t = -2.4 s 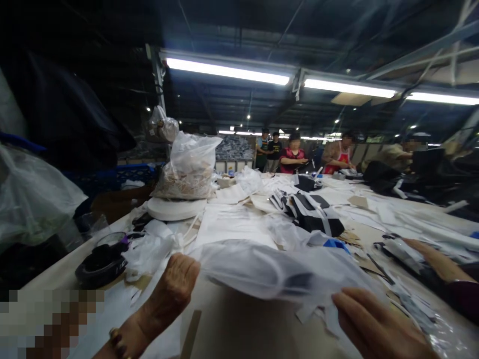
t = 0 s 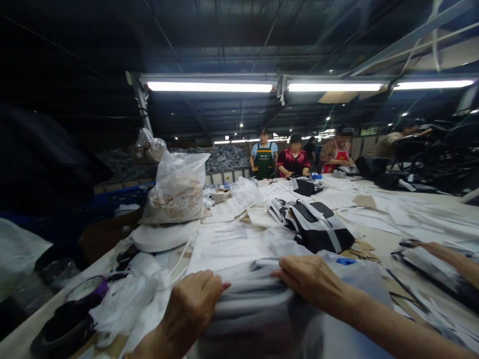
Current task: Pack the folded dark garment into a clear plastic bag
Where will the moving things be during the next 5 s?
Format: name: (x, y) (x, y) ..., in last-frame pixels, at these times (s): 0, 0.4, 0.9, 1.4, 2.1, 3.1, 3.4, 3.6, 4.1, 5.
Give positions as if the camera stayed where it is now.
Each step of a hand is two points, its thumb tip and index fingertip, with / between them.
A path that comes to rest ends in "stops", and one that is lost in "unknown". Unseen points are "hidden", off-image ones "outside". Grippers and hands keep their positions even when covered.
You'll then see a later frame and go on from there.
folded dark garment with pale stripe: (251, 314) (246, 328) (242, 345) (235, 304) (252, 325) (258, 325) (258, 327) (258, 326) (259, 324) (258, 318)
clear printed plastic bag: (251, 304) (251, 317) (250, 338) (244, 298) (234, 333) (242, 335) (241, 333) (242, 335) (243, 334) (241, 324)
left hand: (222, 283)/(214, 298) (213, 308)/(214, 296) (208, 298)/(194, 304) (193, 255)/(183, 264) outside outside outside outside outside outside
right hand: (275, 272)/(286, 280) (283, 300)/(288, 279) (268, 282)/(269, 273) (260, 255)/(268, 253) outside outside (311, 312)/(313, 321) (320, 318)/(326, 337) outside outside

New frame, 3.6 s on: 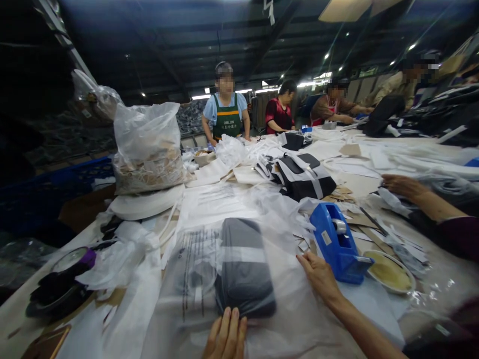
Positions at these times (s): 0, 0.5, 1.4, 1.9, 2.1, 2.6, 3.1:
folded dark garment with pale stripe: (245, 265) (245, 264) (245, 259) (243, 258) stops
clear printed plastic bag: (231, 274) (230, 274) (230, 266) (225, 263) (227, 262) (225, 262) (226, 267)
left hand: (238, 340)/(246, 317) (239, 345)/(247, 324) (234, 298)/(237, 309) (237, 292)/(235, 305) (235, 291)/(234, 305) (237, 291)/(236, 305) (238, 293)/(240, 300)
right hand: (299, 252)/(303, 264) (276, 348)/(259, 335) (266, 296)/(269, 302) (364, 246)/(364, 251) (359, 241)/(359, 255) (369, 276)/(371, 289) (263, 304)/(267, 311)

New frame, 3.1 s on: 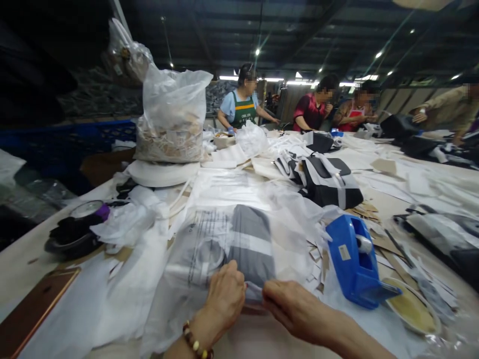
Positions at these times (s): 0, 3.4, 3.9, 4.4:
folded dark garment with pale stripe: (251, 247) hidden hidden (241, 248)
right hand: (269, 302)/(271, 310) (392, 269)/(390, 283) (387, 314)/(386, 326) (215, 302)/(209, 313)

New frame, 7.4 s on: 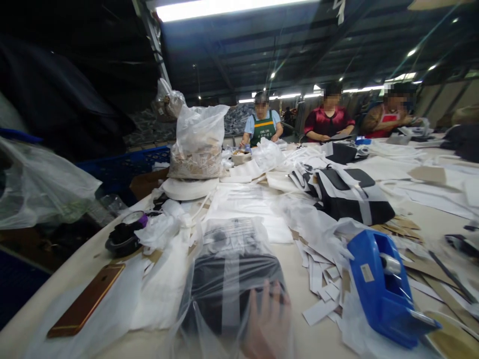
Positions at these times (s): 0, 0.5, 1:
folded dark garment with pale stripe: (236, 294) (226, 287) (215, 280)
clear printed plastic bag: (236, 286) (226, 279) (216, 270)

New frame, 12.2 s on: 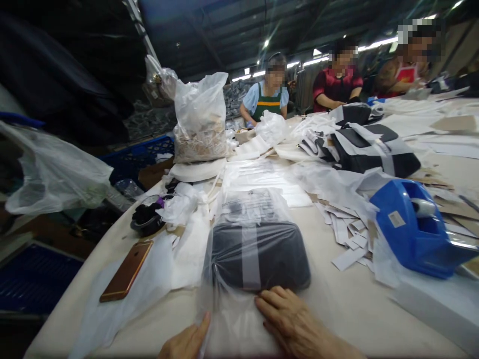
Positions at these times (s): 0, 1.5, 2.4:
clear printed plastic bag: (257, 267) (254, 271) (254, 246)
left hand: (190, 345)/(207, 317) (169, 341)/(213, 316) (204, 281)/(209, 280)
right hand: (272, 325)/(258, 312) (339, 329)/(310, 312) (308, 278)/(311, 296)

